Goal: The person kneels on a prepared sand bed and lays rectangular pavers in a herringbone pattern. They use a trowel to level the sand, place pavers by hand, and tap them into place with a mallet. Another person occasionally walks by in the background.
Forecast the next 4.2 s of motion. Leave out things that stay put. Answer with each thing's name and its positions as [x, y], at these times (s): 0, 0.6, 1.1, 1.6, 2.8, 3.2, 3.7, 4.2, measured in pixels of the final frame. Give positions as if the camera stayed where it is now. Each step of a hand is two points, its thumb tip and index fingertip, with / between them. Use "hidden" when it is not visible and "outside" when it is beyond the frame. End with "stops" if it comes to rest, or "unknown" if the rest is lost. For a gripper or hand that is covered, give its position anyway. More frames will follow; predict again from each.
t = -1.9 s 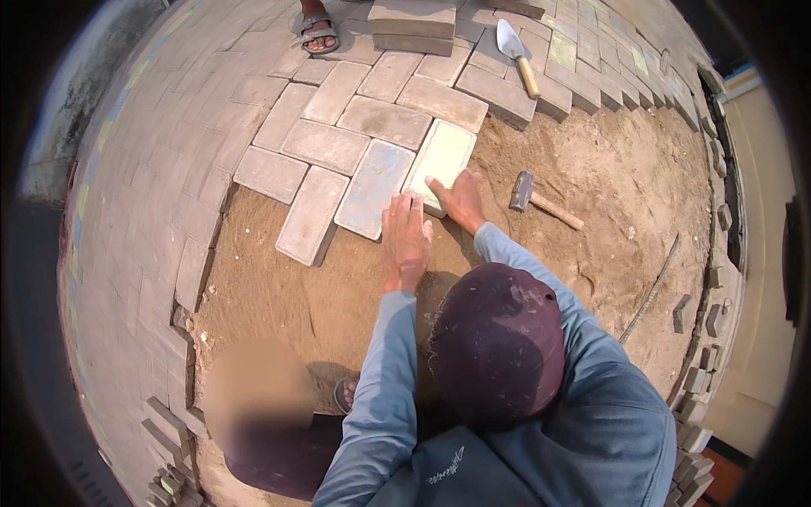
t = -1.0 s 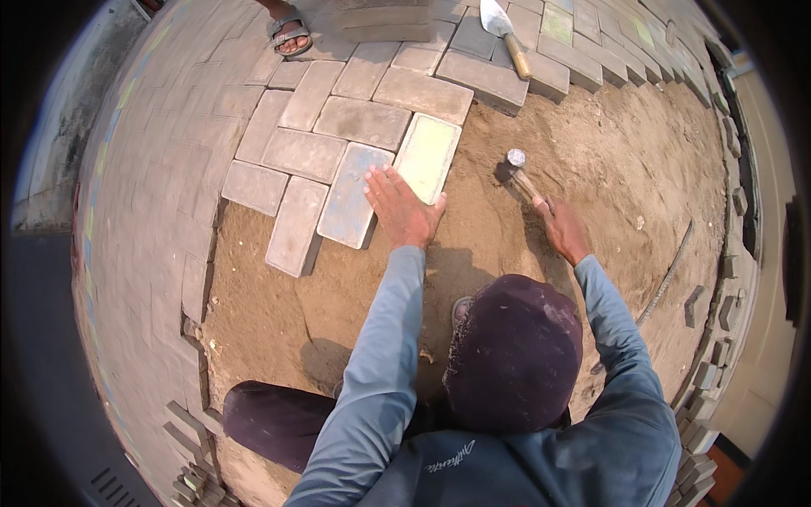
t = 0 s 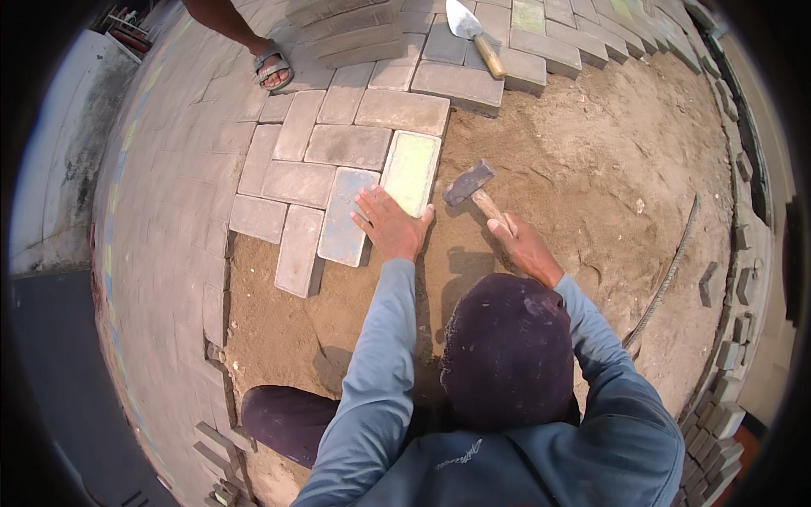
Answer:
green-topped paver: [409, 175] [409, 181] [384, 341] [381, 343] [386, 334] [390, 334] [385, 330] [371, 329]
wooden-handled mallet: [479, 194] [580, 291] stops
pointed steel trowel: [473, 33] [473, 33] [494, 43] [496, 75] [433, 231] [447, 199] [451, 203] [483, 180]
left hand: [429, 209]/[373, 186] [435, 201]/[395, 159] [409, 361]/[355, 332] [410, 353]/[349, 332] [413, 338]/[352, 317] [418, 334]/[355, 315] [395, 331]/[358, 316] [389, 332]/[354, 318]
right hand: [492, 224]/[499, 226] [546, 105]/[553, 100] [500, 47]/[516, 52] [516, 104]/[528, 95] [482, 240]/[485, 223] [482, 218]/[488, 198] [485, 223]/[495, 211] [510, 213]/[520, 199]

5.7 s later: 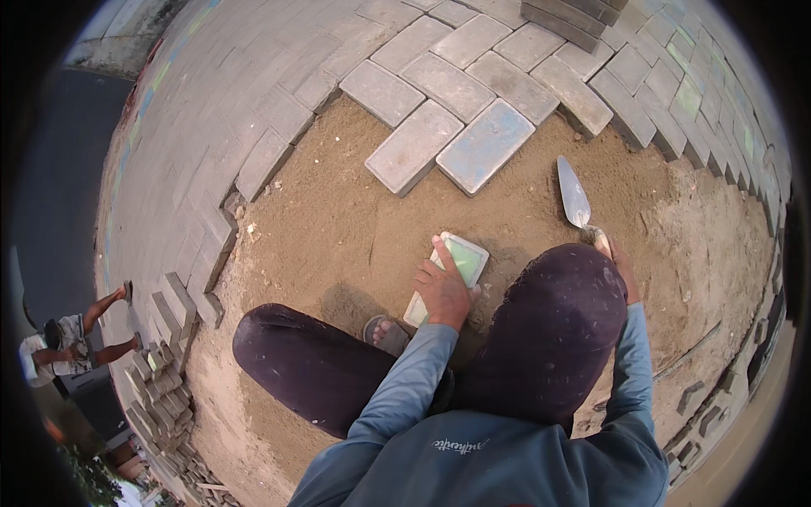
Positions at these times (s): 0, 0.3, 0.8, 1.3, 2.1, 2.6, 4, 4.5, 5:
green-topped paver: [451, 274] [451, 278] [451, 281] [363, 306] [425, 291] [507, 255] [558, 146] [541, 180] [464, 269]
wooden-handled mallet: [619, 326] [619, 326] [619, 326] [619, 326] [619, 326] [619, 326] [619, 326] [618, 329] [596, 236]
pointed steel trowel: [577, 207] [506, 248] [522, 231] [459, 266] [480, 273] [640, 233] [666, 250] stops
left hand: [476, 292]/[432, 240] [459, 302]/[426, 254] [458, 300]/[410, 260] [370, 312]/[327, 271] [447, 296]/[394, 257] [507, 274]/[464, 219] [558, 170]/[558, 124] [542, 197]/[503, 138] [470, 294]/[451, 239]
right hand: [600, 241]/[598, 235] [567, 248]/[572, 246] [547, 259]/[549, 251] [484, 294]/[487, 269] [511, 267]/[516, 247] [629, 275]/[636, 270] [648, 287]/[652, 289] [604, 357]/[615, 357] [593, 263]/[590, 269]

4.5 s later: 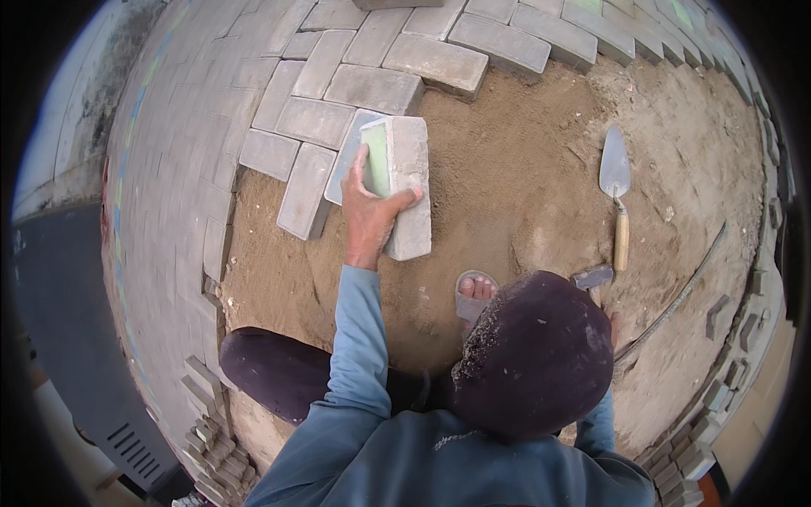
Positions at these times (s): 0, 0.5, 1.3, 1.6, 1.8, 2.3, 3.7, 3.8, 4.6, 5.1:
green-topped paver: [398, 181] [387, 283] [394, 269] [433, 151] [428, 117] [427, 124] [431, 130] stops
wooden-handled mallet: [594, 284] [503, 205] [506, 188] [554, 209] [549, 209] [548, 205] [403, 137] [392, 130] [358, 153] [539, 240]
left hand: [418, 192]/[365, 149] [414, 298]/[370, 258] [418, 288]/[364, 250] [452, 190]/[406, 140] [454, 148]/[410, 107] [453, 143]/[414, 114] [356, 190]/[365, 196] [358, 190]/[367, 196] [356, 191]/[366, 196] [356, 159]/[345, 164]
right hand: [591, 316]/[604, 311] [518, 233]/[525, 236] [511, 210]/[514, 215] [549, 230]/[548, 240] [547, 229]/[546, 240] [554, 225]/[547, 236] [425, 159]/[446, 153] [411, 159]/[435, 153] [376, 171]/[398, 161] [548, 268]/[563, 261]

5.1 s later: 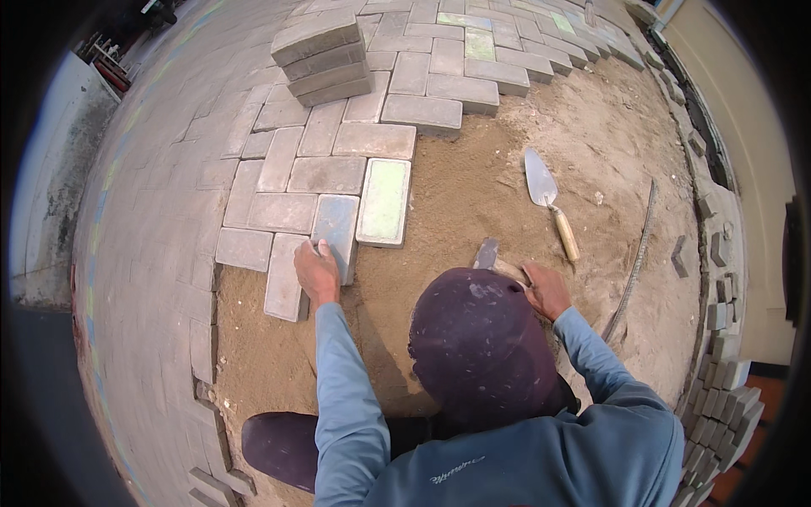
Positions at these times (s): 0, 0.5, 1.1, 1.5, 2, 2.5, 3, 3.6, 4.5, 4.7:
wooden-handled mallet: [497, 262] [536, 283] [536, 283] [536, 283] [536, 283] [536, 283] [536, 283] [536, 283] [541, 288] [529, 283]
pointed steel trowel: [547, 196] [543, 183] [475, 202] [606, 229] [604, 235] [641, 268] [635, 257] [652, 356] [632, 298] [599, 342]
long metal rod: [636, 260] [636, 260] [636, 260] [636, 260] [636, 260] [636, 260] [636, 260] [667, 304] [689, 296] [689, 296]
left hand: [324, 240]/[314, 247] [330, 229]/[304, 225] [322, 230]/[300, 223] [313, 240]/[294, 231] [307, 242]/[289, 232] unknown
right hand: [513, 282]/[523, 271] [555, 215]/[568, 214] [509, 227]/[513, 217] [601, 248]/[606, 245] [604, 237]/[596, 244] [622, 295]/[630, 294] [621, 282]/[630, 283] [634, 376]/[641, 379] [625, 326]/[629, 331] [599, 371]/[606, 360]

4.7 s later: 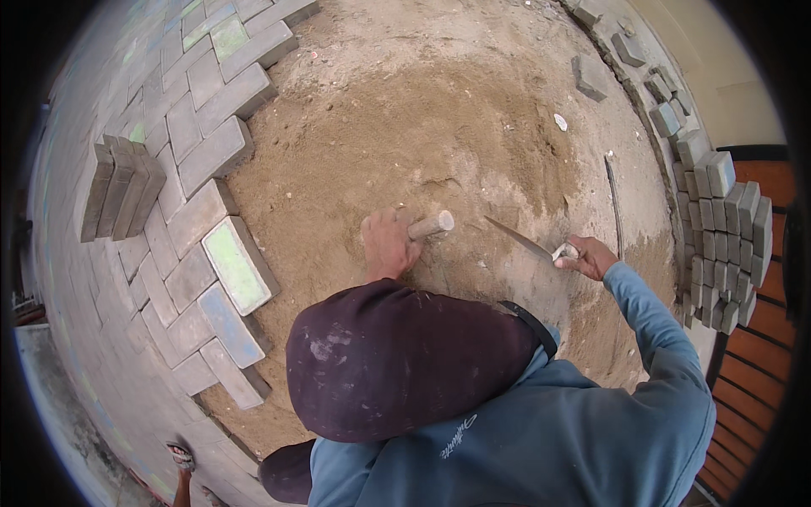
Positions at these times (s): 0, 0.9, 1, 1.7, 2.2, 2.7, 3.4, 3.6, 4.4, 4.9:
wooden-handled mallet: [416, 231] [229, 461] [234, 461] [246, 473] [247, 476] [251, 475] [247, 465] [245, 438] [241, 438] [243, 412]
pointed steel trowel: [532, 245] [410, 255] [406, 218] [348, 218] [310, 220] [370, 193] [504, 114] [548, 227] [557, 100] [538, 58]
left hand: [406, 237]/[403, 229] [230, 454]/[217, 449] [229, 451]/[218, 445] [239, 459]/[233, 455] [242, 464]/[235, 461] [247, 462]/[238, 458] [238, 452]/[244, 451] [237, 421]/[241, 422] [235, 427]/[241, 428] [244, 402]/[246, 402]
right hand: [555, 265]/[560, 244] [437, 226]/[437, 203] [438, 199]/[440, 180] [382, 201]/[382, 183] [340, 187]/[342, 166] [407, 168]/[407, 149] [511, 153]/[518, 150] [523, 233]/[531, 235] [534, 119]/[538, 124] [517, 66]/[518, 69]

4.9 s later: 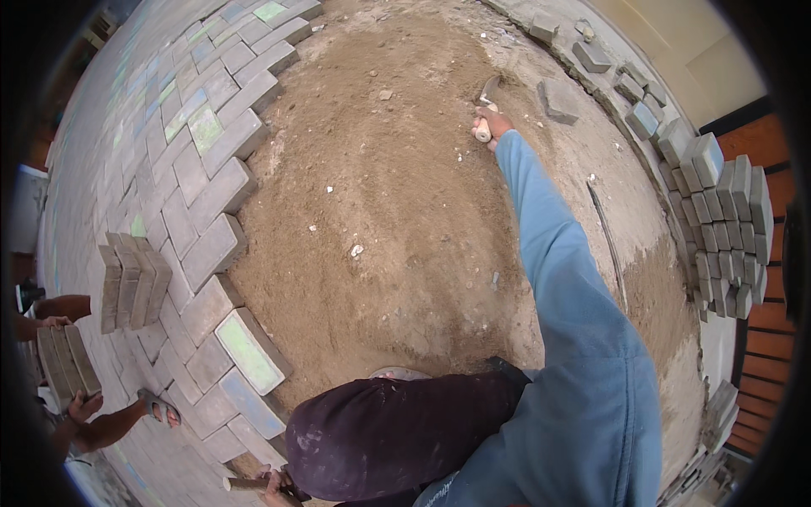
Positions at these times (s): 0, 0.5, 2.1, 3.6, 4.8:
wooden-handled mallet: [271, 484] outside outside outside [150, 495]
pointed steel trowel: [485, 99] [477, 248] [384, 70] [331, 335] [506, 272]
left hand: [271, 476]/[272, 476] [279, 497]/[284, 497] outside unknown
right hand: [467, 114]/[469, 115] [520, 241]/[518, 226] [386, 85]/[399, 80] [355, 322]/[346, 306] [519, 304]/[532, 287]

